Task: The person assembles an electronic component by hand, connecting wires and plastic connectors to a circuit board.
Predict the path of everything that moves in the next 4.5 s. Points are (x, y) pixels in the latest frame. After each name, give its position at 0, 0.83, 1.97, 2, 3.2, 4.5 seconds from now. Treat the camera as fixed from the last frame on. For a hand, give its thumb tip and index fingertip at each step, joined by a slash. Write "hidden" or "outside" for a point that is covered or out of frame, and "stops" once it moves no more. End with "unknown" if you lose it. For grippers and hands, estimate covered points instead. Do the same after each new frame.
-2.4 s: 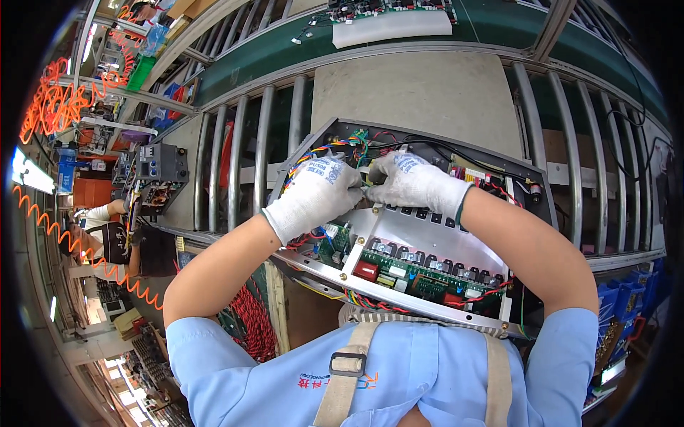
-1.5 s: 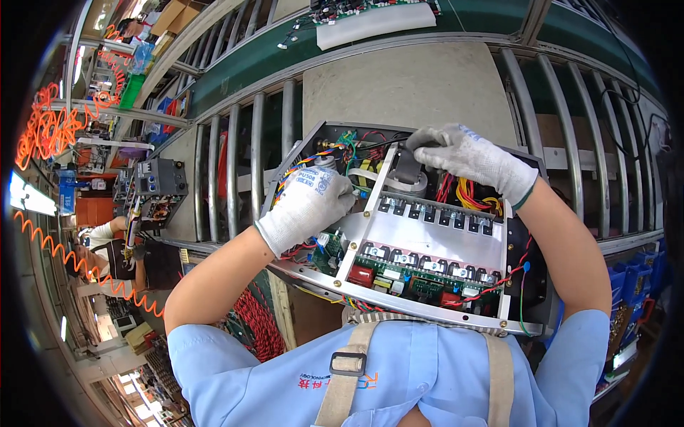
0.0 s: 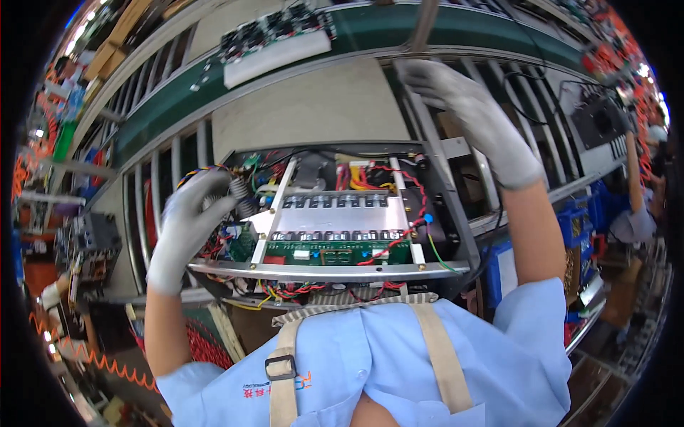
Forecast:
open metal chassis with circuit boards: (333, 222) (300, 144) (189, 203) stops
black power cord: (486, 256) (457, 169) (219, 134) (187, 107) (346, 254) (406, 220)
left hand: (226, 200)/(224, 180) (207, 77)/(204, 58) (209, 66)/(216, 43) (194, 70)/(200, 46) (322, 274)/(324, 258) (407, 269)/(401, 252)
right hand: (440, 86)/(416, 73) (445, 176)/(471, 152) (426, 171)/(422, 169) (410, 188)/(404, 188) (524, 225)/(517, 225) (431, 241)/(426, 214)

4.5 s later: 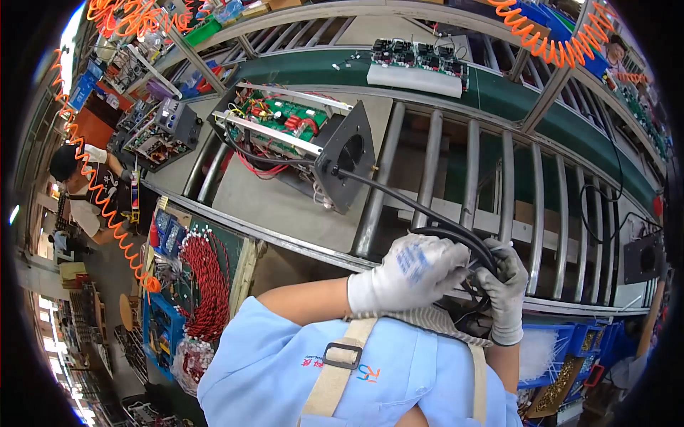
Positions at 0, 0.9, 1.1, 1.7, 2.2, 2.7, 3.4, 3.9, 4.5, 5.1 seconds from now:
open metal chassis with circuit boards: (294, 144) (294, 144) (294, 144) (294, 144) (314, 139) (332, 141) (411, 151) (419, 153) stops
black power cord: (470, 243) (445, 252) (441, 256) (476, 265) (538, 166) (485, 175) (521, 207) stops
single white zip tie: hidden (481, 251) (482, 258) (486, 276) hidden hidden hidden hidden hidden hidden
left hand: (457, 275)/(461, 258) (476, 259)/(468, 265) (474, 256)/(468, 260) (447, 291)/(448, 284) (221, 109)/(223, 117) (256, 117)/(246, 119) (292, 127)/(298, 118) (302, 137)/(305, 131) (296, 136)/(303, 124) (292, 132)/(293, 127)
right hand: (481, 268)/(486, 246) (466, 279)/(483, 242) (465, 278)/(476, 249) (492, 277)/(493, 250) (538, 126)/(522, 115) (404, 102)/(396, 92) (474, 176)/(492, 156) (510, 340)/(513, 331) (489, 340)/(500, 329) (547, 344)/(543, 346)

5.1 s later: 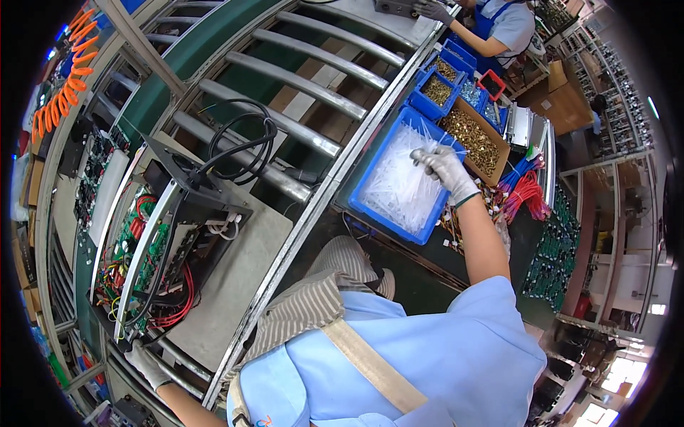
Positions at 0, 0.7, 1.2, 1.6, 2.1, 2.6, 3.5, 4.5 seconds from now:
open metal chassis with circuit boards: (162, 240) (147, 298) stops
bunch of white zip ties: (425, 153) (449, 147) (205, 363) (205, 332) (212, 341) (219, 348) (228, 295) (223, 322)
white-sleeved red wire with connector: (222, 227) (222, 227) (222, 227) (222, 227) (222, 227) (222, 227) (307, 230) (295, 268)
left hand: (135, 340)/(132, 336) (206, 380)/(205, 376) (187, 351)/(198, 348) (227, 342)/(231, 327) (241, 338)/(235, 319) (224, 342)/(225, 333) (234, 289)/(244, 282) (234, 319)/(242, 310)
right hand: (414, 153)/(415, 157) (478, 133)/(470, 132) (226, 330)/(222, 323) (206, 325)/(196, 319) (224, 377)/(179, 359) (255, 218)/(256, 212) (280, 300)/(289, 301) (270, 310)/(229, 279)

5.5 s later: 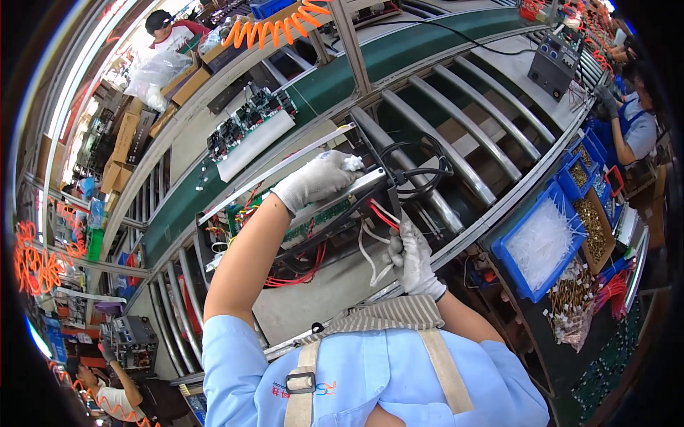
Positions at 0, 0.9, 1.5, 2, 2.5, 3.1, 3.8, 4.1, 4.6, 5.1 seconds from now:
bunch of white zip ties: (352, 164) (337, 133) (329, 130) (232, 94) (212, 202) (225, 289) (288, 247) (292, 233) (279, 267) (260, 274)
white-sleeved red wire with connector: (376, 230) (383, 206) (363, 162) (301, 125) (203, 225) (233, 167) (258, 218) (258, 221) (259, 259) (231, 281)
left hand: (354, 179)/(352, 176) (351, 138)/(341, 142) (352, 134)/(349, 139) (262, 81)/(264, 85) (221, 232)/(207, 211) (260, 259)/(250, 247) (288, 239)/(279, 237) (297, 229)/(285, 232) (282, 262)/(275, 261) (258, 255)/(271, 261)
right hand: (405, 222)/(396, 233) (386, 232)/(384, 232) (394, 200)/(384, 190) (400, 210)/(401, 191) (253, 207)/(268, 207) (163, 145)/(163, 150) (290, 194)/(291, 200) (282, 207)/(283, 217) (257, 218)/(257, 218) (260, 250)/(258, 248)

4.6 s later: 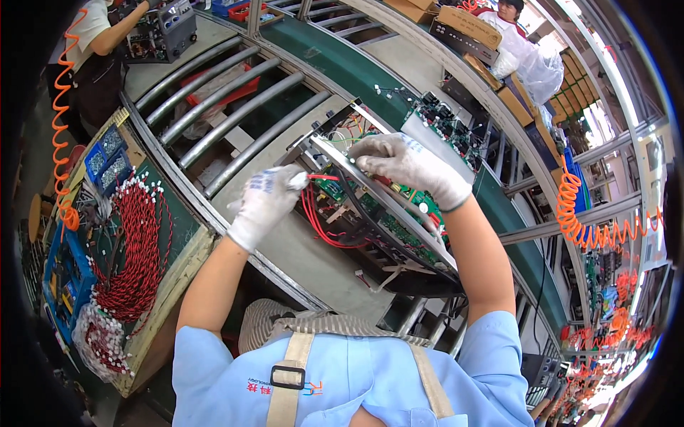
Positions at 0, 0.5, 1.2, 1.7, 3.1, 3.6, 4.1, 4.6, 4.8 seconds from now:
bunch of white zip ties: (296, 181) (295, 174) (347, 193) (352, 192) (321, 174) (351, 210) (292, 199) (272, 155) (269, 156)
white-sleeved red wire with connector: (324, 177) (322, 169) (367, 186) (368, 185) hidden hidden hidden hidden hidden
single white zip tie: hidden hidden hidden hidden hidden (360, 209) (352, 220) (340, 190) (338, 183)
left hand: (304, 184)/(301, 174) (320, 169)/(316, 184) (370, 190)/(360, 200) (373, 192)/(363, 201) (332, 175)/(334, 176) (364, 226)/(361, 230) (302, 198)/(306, 188) (305, 193)/(325, 176) (306, 192)/(320, 180)
right hand: (364, 160)/(358, 155) (329, 171)/(327, 166) (383, 180)/(386, 177) (384, 180)/(390, 177) (399, 211)/(414, 186) (366, 215)/(361, 206) (400, 219)/(397, 215) (347, 191)/(358, 162) (355, 191)/(366, 172)

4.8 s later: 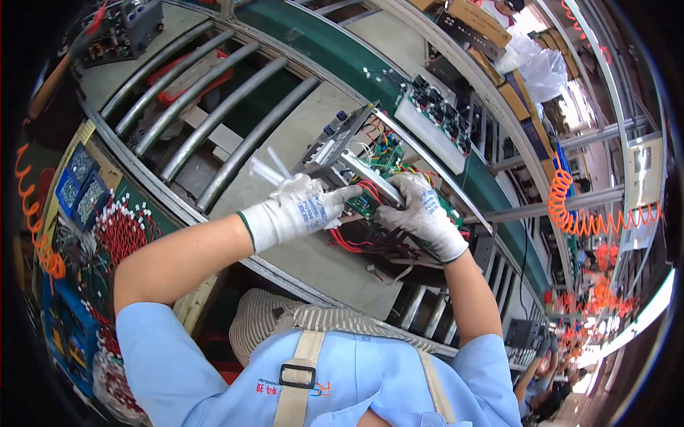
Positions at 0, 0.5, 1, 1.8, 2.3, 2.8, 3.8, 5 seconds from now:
bunch of white zip ties: (278, 179) (334, 200) (333, 144) (316, 174) (319, 201) (338, 223) (320, 188) (325, 180)
single white zip tie: (364, 206) (355, 188) (347, 172) (333, 145) (340, 211) (361, 237) hidden hidden
left hand: (327, 215)/(339, 200) (342, 208)/(346, 183) (323, 156)/(323, 137) (332, 162)/(336, 165) (327, 169)/(339, 172) (346, 188)/(357, 193) (341, 197)/(341, 198) (349, 187)/(350, 183)
right hand: (382, 212)/(389, 190) (377, 199)/(379, 177) (340, 152)/(353, 148) (358, 149)/(356, 140) (359, 175)/(360, 160) (374, 213)/(378, 168) (355, 195)/(365, 184) (375, 176)/(368, 167)

